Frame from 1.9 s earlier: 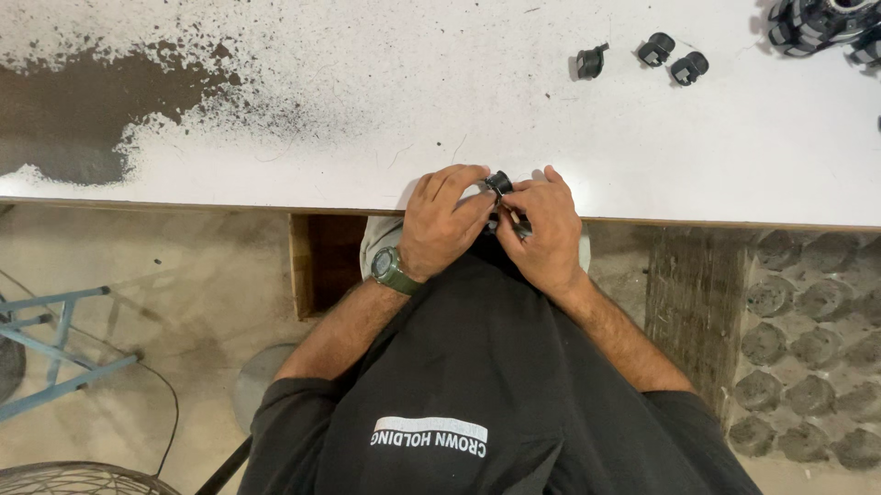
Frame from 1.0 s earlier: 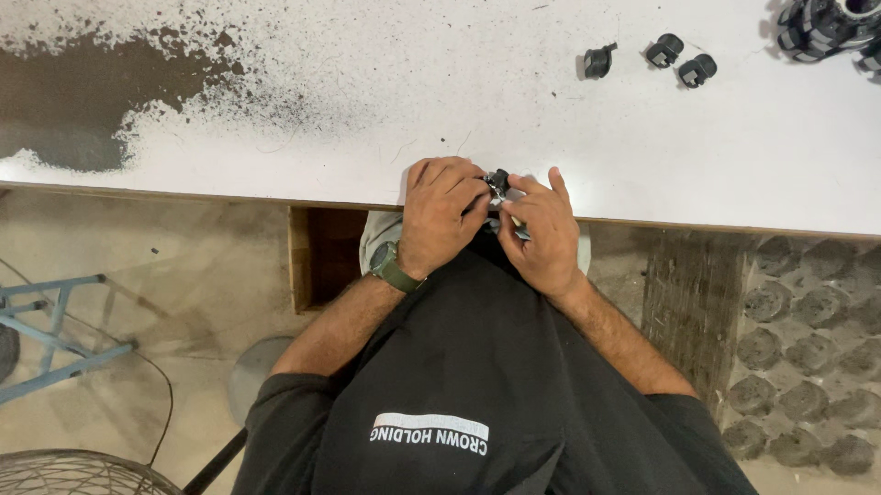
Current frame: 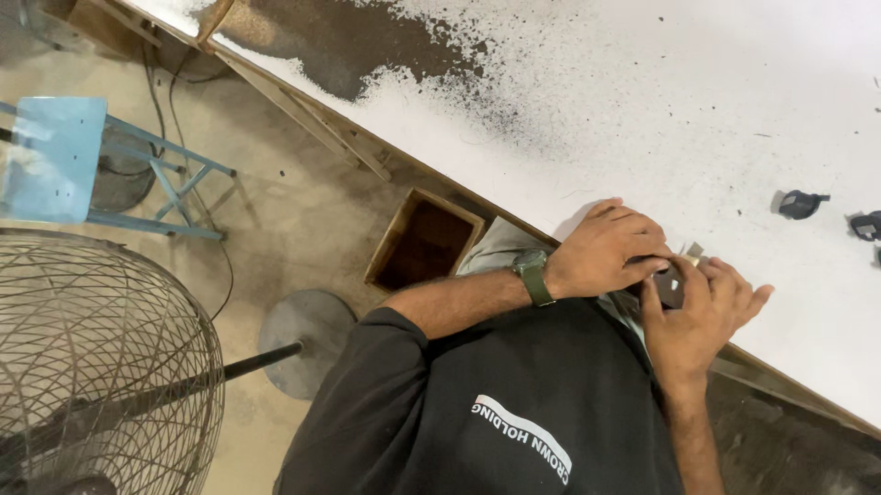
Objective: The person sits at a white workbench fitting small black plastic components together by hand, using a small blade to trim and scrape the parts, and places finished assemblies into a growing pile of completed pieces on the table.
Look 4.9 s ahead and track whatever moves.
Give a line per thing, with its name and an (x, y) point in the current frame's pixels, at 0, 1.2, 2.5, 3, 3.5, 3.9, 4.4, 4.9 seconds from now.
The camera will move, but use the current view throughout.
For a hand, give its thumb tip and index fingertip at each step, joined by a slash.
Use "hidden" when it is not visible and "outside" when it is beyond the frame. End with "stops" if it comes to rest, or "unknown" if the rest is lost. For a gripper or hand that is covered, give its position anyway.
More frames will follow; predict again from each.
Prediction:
small blade with taped handle: (692, 254) (688, 256) (685, 270) (676, 269) (677, 269) (687, 269) (652, 308) (657, 312)
small black plastic bobbin: hidden (660, 266) (672, 274) (683, 281) (674, 279) (673, 275) (674, 276) (667, 274)
left hand: (659, 268)/(664, 252) (641, 274)/(653, 253) (632, 270)/(636, 263) (643, 279)/(652, 269) (633, 271)/(635, 263) (632, 272)/(627, 264) (636, 281)/(632, 272) (637, 280)/(636, 270)
right hand: (651, 285)/(677, 269) (656, 285)/(676, 282) (641, 286)/(672, 278) (638, 291)/(667, 276) (637, 289)/(665, 275) (647, 292)/(669, 276) (643, 304)/(658, 296) (649, 300)/(659, 294)

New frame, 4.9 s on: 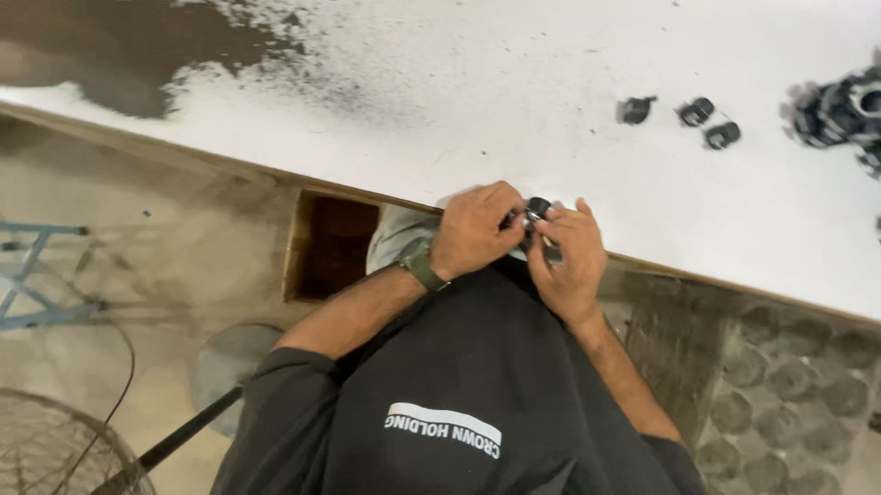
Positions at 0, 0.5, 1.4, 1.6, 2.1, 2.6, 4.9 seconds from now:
small blade with taped handle: (546, 242) (566, 211) (562, 195) (695, 134) (547, 11) (653, 3) (536, 52)
small black plastic bobbin: (537, 209) (537, 202) outside outside outside outside hidden
left hand: (522, 218)/(517, 210) (480, 170)/(477, 168) (352, 141)/(345, 137) (279, 129)/(273, 128) (282, 92)/(270, 97) (281, 94)/(273, 97) unknown
right hand: (538, 233)/(543, 226) (559, 219)/(569, 213) (574, 204)/(587, 198) (695, 141)/(712, 138) (551, 32)/(561, 24) (661, 15)/(668, 13) (526, 70)/(532, 53)

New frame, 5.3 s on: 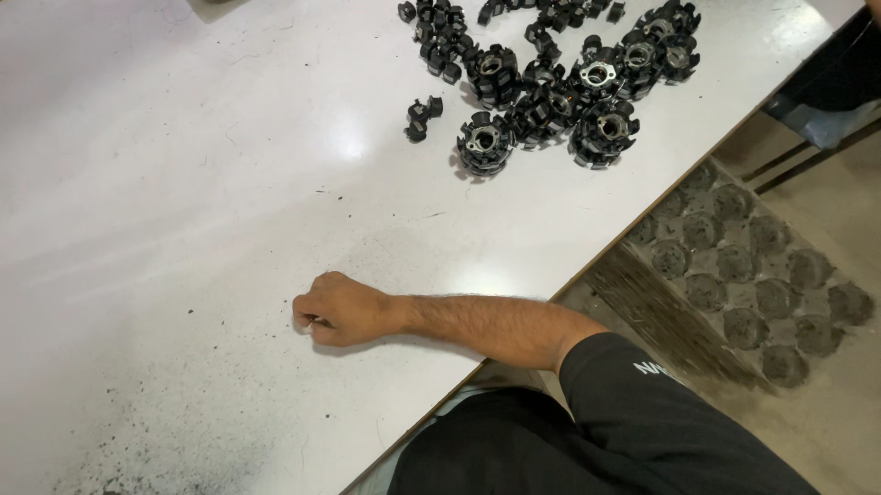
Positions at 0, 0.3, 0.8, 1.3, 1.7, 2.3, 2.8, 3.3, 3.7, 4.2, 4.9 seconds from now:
small blade with taped handle: (311, 325) (338, 309) (344, 305) stops
left hand: (349, 481)/(336, 469) (335, 439)/(313, 415) (334, 321)/(298, 284) (261, 327)/(256, 286) (233, 339)/(284, 297) (297, 311)/(279, 285) (337, 319)/(303, 290) (346, 316)/(332, 296) (342, 317)/(328, 299) (327, 314)/(319, 297) (340, 333)/(316, 300)
right hand: (318, 325)/(315, 326) (313, 327)/(314, 306) (259, 309)/(262, 339) (265, 336)/(262, 321) (291, 326)/(268, 323) (286, 295)/(264, 281) (273, 357)/(267, 299) (274, 340)/(286, 326) (299, 282)/(298, 269) (335, 306)/(337, 296) (299, 359)/(332, 360)

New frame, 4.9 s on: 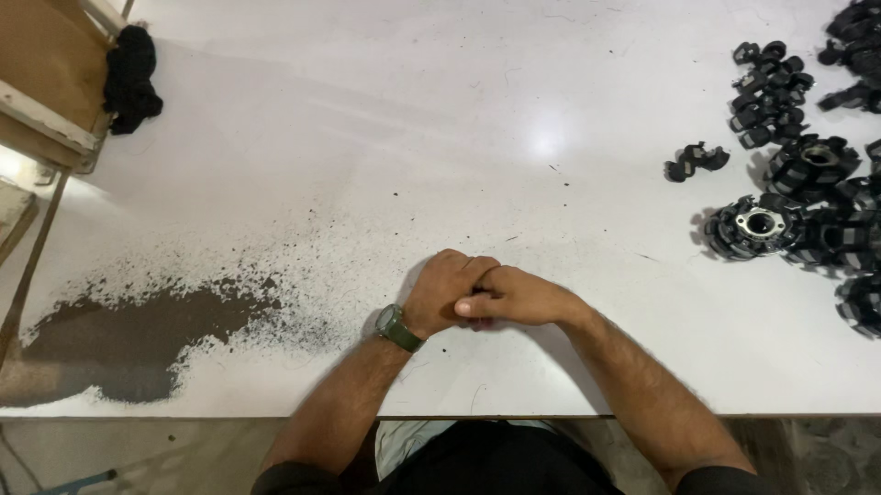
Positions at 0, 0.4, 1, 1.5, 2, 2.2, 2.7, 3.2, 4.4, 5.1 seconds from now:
cluster of black stator stacks: (847, 247) (847, 247) (847, 247) (847, 247) (847, 247) (847, 247) outside outside outside outside
left hand: (494, 299)/(495, 259) (488, 295)/(498, 256) (474, 286)/(492, 259) (477, 294)/(494, 259) (503, 300)/(498, 248) (514, 316)/(513, 273) (524, 330)/(525, 300) (524, 324)/(524, 302) (513, 321)/(511, 303) (517, 323)/(515, 306)
right hand: (461, 298)/(474, 316) (450, 296)/(477, 299) (445, 301)/(481, 307) (443, 301)/(476, 306) (513, 284)/(521, 269) (726, 278)/(754, 260) (821, 258)/(875, 251) (781, 272)/(822, 256) (815, 274)/(875, 260) outside

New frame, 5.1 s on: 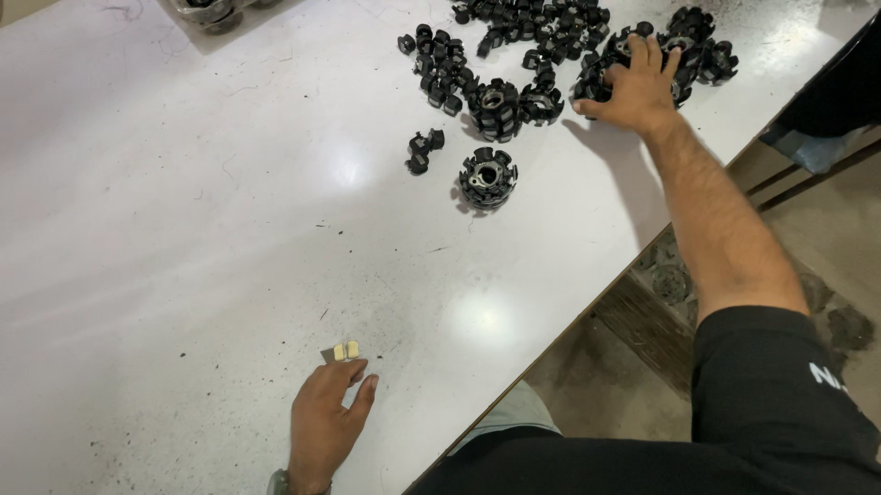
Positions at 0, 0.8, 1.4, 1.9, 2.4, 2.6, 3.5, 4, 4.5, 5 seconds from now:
stack of black stator cores: (494, 109) (502, 115) (601, 151) (610, 150) stops
black stator core ring: (541, 104) (541, 104) (541, 104) (534, 100) (626, 72) (601, 73) hidden hidden hidden hidden
bunch of small black bobbins: (440, 67) (440, 67) (440, 67) (440, 67) (440, 67) (440, 67) (440, 67) (440, 67) (446, 57) (434, 51)
right hand: (567, 105)/(598, 69) (478, 137)/(496, 98) (568, 136)/(594, 102) (518, 112)/(527, 95) (599, 75)/(618, 51) (568, 88)/(585, 60) (493, 154)/(501, 132) (402, 231)/(399, 203) (446, 97)/(451, 68) (358, 101)/(367, 68)

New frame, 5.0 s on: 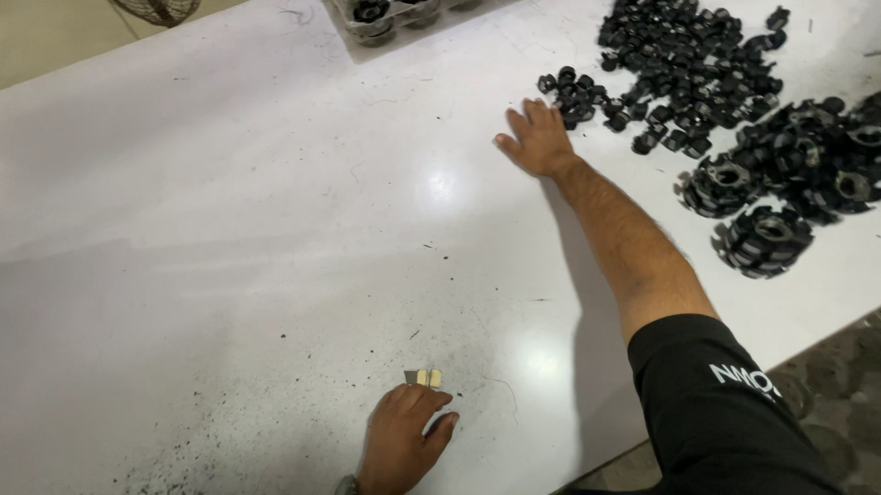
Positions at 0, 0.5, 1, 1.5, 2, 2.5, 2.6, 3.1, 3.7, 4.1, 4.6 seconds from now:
small blade with taped handle: (425, 377) (425, 377) (425, 377) (425, 377) (425, 377) (422, 374) (418, 371) (421, 363) (415, 398) (414, 391) (421, 395)
bunch of small black bobbins: (578, 96) (643, 107) (643, 107) (643, 107) (643, 107) hidden hidden hidden hidden hidden hidden
left hand: (452, 419)/(446, 403) (452, 419)/(447, 401) (494, 439)/(484, 397) (501, 461)/(498, 409) outside outside outside outside/(508, 454) outside (327, 487)/(286, 450) outside
right hand: (493, 135)/(508, 104) (538, 98)/(563, 81) (530, 282)/(521, 253) (547, 382)/(534, 364) (541, 378)/(529, 365) (431, 388)/(427, 363) (425, 380)/(422, 359) (431, 371)/(431, 349) (423, 404)/(427, 389) (418, 399)/(426, 387) (426, 404)/(433, 390)

